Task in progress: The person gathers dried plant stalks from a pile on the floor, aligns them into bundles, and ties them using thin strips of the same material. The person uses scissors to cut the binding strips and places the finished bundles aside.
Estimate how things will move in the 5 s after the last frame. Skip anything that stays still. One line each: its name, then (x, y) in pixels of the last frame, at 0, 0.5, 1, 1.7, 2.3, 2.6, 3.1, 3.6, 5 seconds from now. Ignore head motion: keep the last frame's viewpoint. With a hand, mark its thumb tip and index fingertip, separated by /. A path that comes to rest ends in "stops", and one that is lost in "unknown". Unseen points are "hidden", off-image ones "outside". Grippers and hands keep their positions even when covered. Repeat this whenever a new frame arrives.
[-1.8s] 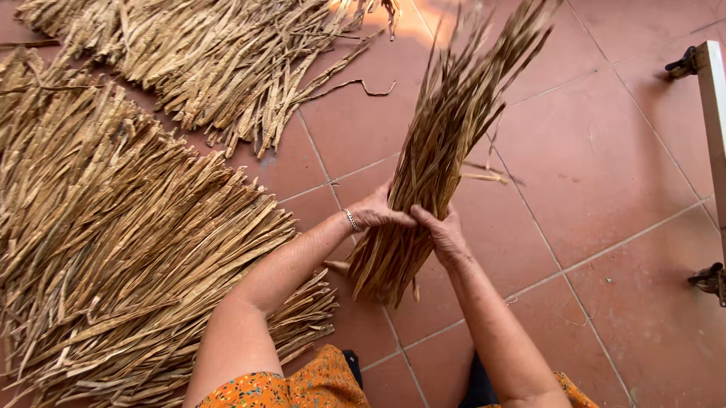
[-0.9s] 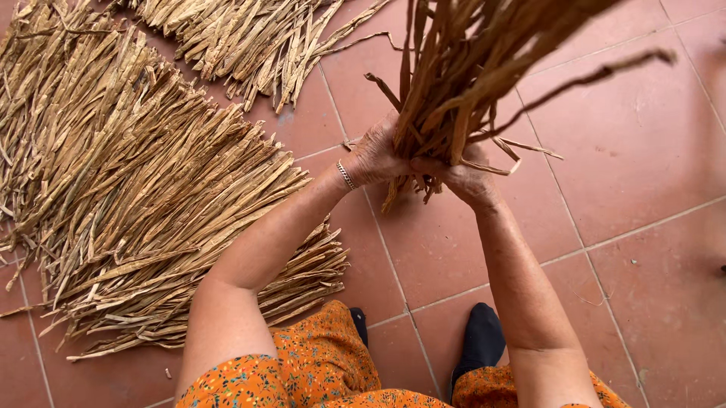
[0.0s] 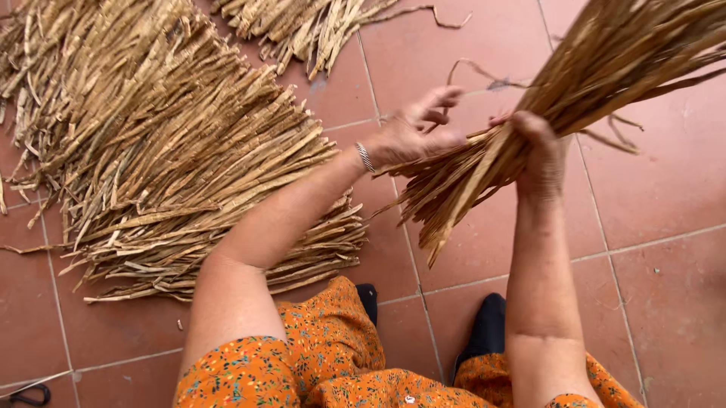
bundle of dried stalks: (561, 102) (615, 135) (669, 146) (525, 141) (529, 143) (529, 142) (584, 144) (472, 136) (479, 117)
single wide dried stalk: hidden (437, 180) (299, 62) (460, 116) (440, 122) (438, 126) (358, 94) (411, 141) (358, 131)
thin curled dried strip: (467, 65) (538, 81) (603, 112) (463, 147) (434, 158) (442, 150) (353, 127) (382, 176) hidden
left hand: (453, 143)/(453, 98) (402, 189)/(399, 203) (293, 103)/(298, 113) (411, 157)/(419, 156) (402, 157)/(402, 156) (392, 162)/(390, 160) (341, 132)/(339, 129) (396, 156)/(400, 151) (372, 150)/(370, 120)
right hand: (525, 118)/(524, 101) (605, 130)/(606, 112) (652, 147)/(652, 125) (503, 164)/(488, 133) (511, 162)/(501, 133) (519, 161)/(510, 123) (572, 159)/(569, 126) (448, 163)/(436, 137) (451, 145)/(448, 130)

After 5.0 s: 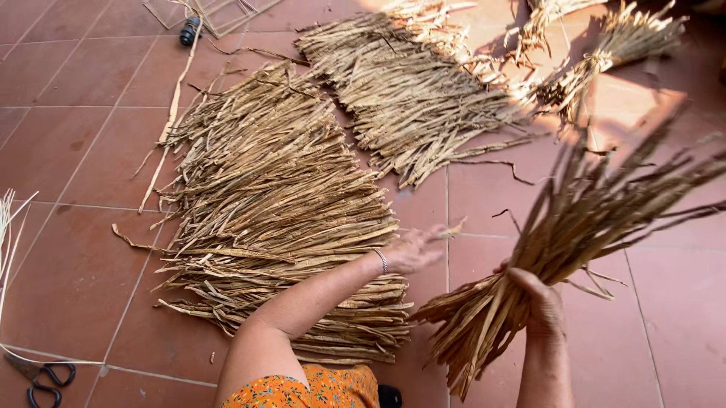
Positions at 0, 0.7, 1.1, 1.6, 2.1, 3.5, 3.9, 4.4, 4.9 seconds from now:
bundle of dried stalks: (544, 255) (489, 238) (479, 219) (413, 206) (414, 210) (463, 242) (486, 237) (474, 203) (520, 209)
single wide dried stalk: (437, 235) (238, 258) (238, 258) (238, 258) (238, 258) hidden hidden hidden hidden
dried binding strip: hidden hidden hidden hidden (436, 203) (448, 231) (451, 228) (470, 200) (505, 192)
left hand: (439, 255)/(443, 230) (453, 255)/(438, 231) (457, 287)/(442, 221) (428, 253)/(427, 208) (425, 245)/(424, 229) (460, 279)/(446, 227) (469, 253)/(456, 239) (459, 210)/(469, 213) (488, 207)/(484, 189)
right hand: (514, 271)/(513, 258) (467, 248)/(462, 246) (446, 236)/(449, 230) (409, 226)/(412, 207) (449, 235)/(445, 216) (458, 243)/(449, 235) (460, 230)/(461, 224) (475, 234)/(470, 204) (509, 221)/(494, 191)

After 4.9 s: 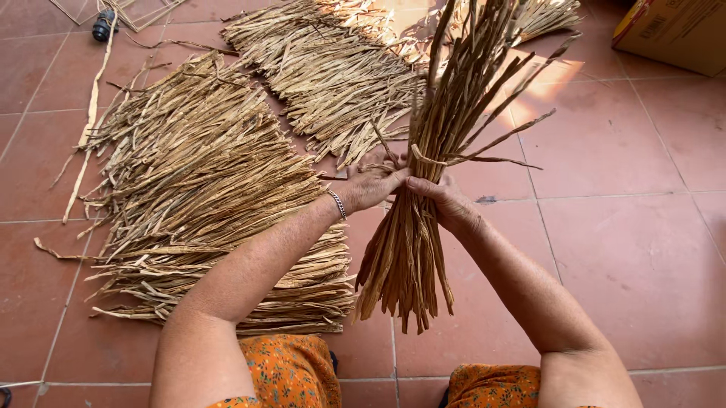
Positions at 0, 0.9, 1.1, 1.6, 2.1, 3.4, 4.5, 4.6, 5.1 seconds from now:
bundle of dried stalks: (425, 170) (443, 170) (444, 164) (437, 168) (434, 164) (433, 172) (390, 175) (374, 172) (329, 150)
dried binding strip: (422, 159) (432, 172) (429, 169) (421, 175) (418, 168) (418, 174) hidden hidden (355, 168)
left hand: (407, 174)/(405, 159) (400, 180)/(405, 157) (399, 185)/(398, 171) (395, 189)/(385, 188) (390, 158)/(386, 165) (387, 190)/(388, 187) (404, 198)/(400, 171) (390, 181)/(388, 166) (326, 141)/(326, 136)
right hand: (413, 181)/(404, 157) (420, 179)/(418, 175) (420, 177)/(419, 169) (416, 180)/(417, 168) (410, 174)/(409, 167) (412, 179)/(412, 184) (384, 201)/(403, 160) (376, 211)/(393, 156) (385, 231)/(397, 168)

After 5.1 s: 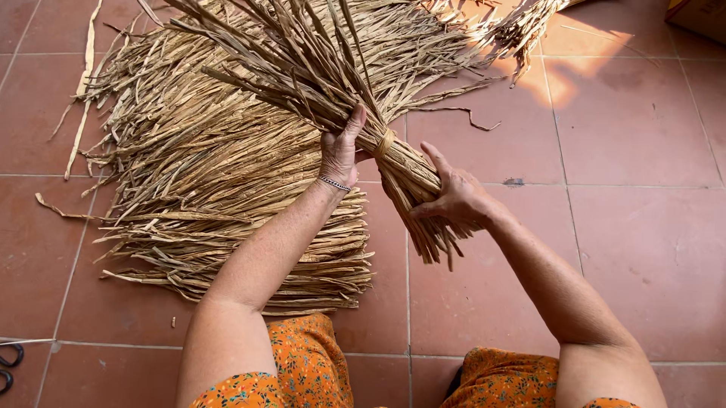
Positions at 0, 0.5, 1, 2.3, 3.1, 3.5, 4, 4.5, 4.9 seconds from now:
bundle of dried stalks: (357, 122) (347, 118) (331, 115) (341, 119) (308, 179) (260, 130) (289, 101) (419, 56) outside
dried binding strip: (385, 144) (374, 138) (355, 130) (367, 143) (340, 182) (265, 117) (288, 75) (424, 41) hidden
left hand: (358, 113)/(353, 104) (354, 105)/(347, 105) (330, 100)/(325, 102) (349, 109)/(344, 106) (257, 212)/(273, 160) (225, 194)/(219, 173) (281, 183)/(252, 138) (346, 206)/(329, 168) (348, 225)/(344, 206)
right hand: (413, 214)/(429, 147) (395, 183)/(411, 141) (421, 169)/(433, 169) (405, 196)/(422, 174) (411, 196)/(398, 164) (300, 198)/(307, 171) (276, 171)/(288, 156) (403, 128)/(424, 104) outside

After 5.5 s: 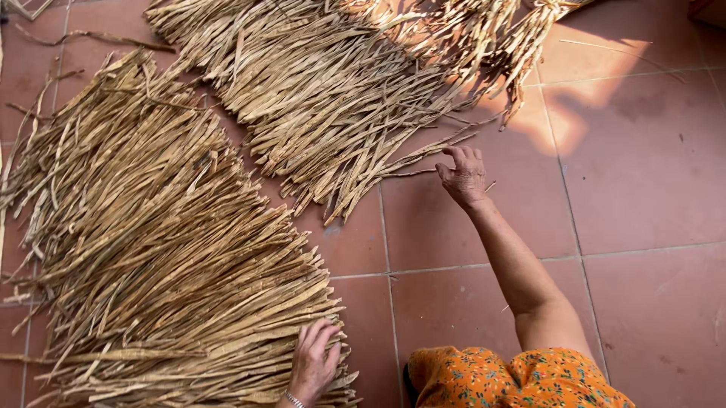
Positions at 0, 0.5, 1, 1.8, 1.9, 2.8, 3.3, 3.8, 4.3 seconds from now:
bundle of dried stalks: hidden (373, 136) (373, 136) (388, 153) (398, 167) (412, 172) (415, 206) (404, 205) (383, 224)
left hand: (338, 345)/(336, 328) (376, 324)/(358, 284) (381, 335)/(361, 289) (375, 329)/(363, 292) (374, 320)/(364, 293) (351, 209)/(348, 185) (382, 278)/(357, 257) (416, 231)/(370, 218) (401, 263)/(386, 235)
right hand: (437, 167)/(443, 149) (401, 179)/(373, 139) (357, 165)/(308, 110) (380, 172)/(354, 159) (393, 183)/(365, 172) (431, 214)/(451, 192) (449, 209)/(480, 190) (415, 209)/(429, 199) (389, 246)/(393, 227)

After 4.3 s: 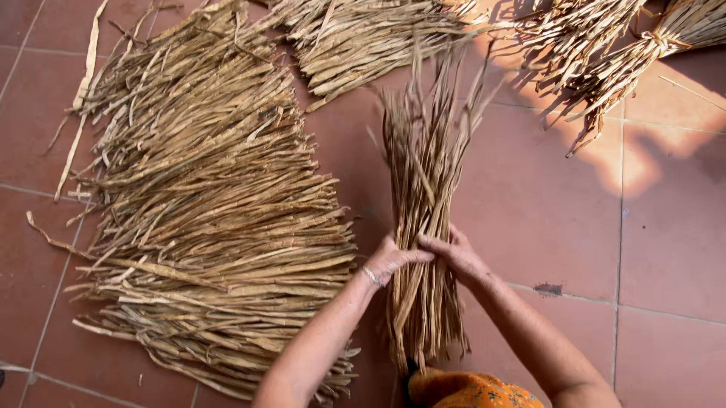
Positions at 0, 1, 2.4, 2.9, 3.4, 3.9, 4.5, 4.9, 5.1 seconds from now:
bundle of dried stalks: (423, 215) (422, 160) (443, 187) (421, 211) (426, 214) (423, 215) (411, 199) (365, 208) (346, 201)
left hand: (431, 257)/(422, 228) (431, 225)/(399, 165) (420, 230)/(409, 195) (393, 237)/(395, 234) (395, 283)/(374, 284) (389, 330)/(365, 329) (431, 258)/(380, 195) (389, 240)/(374, 198) (362, 230)/(362, 211)
right hand: (424, 238)/(430, 222) (410, 227)/(408, 175) (435, 198)/(430, 193) (422, 222)/(400, 209) (432, 212)/(413, 203) (433, 209)/(425, 203) (411, 199)/(405, 189) (401, 189)/(368, 178) (392, 194)/(362, 176)

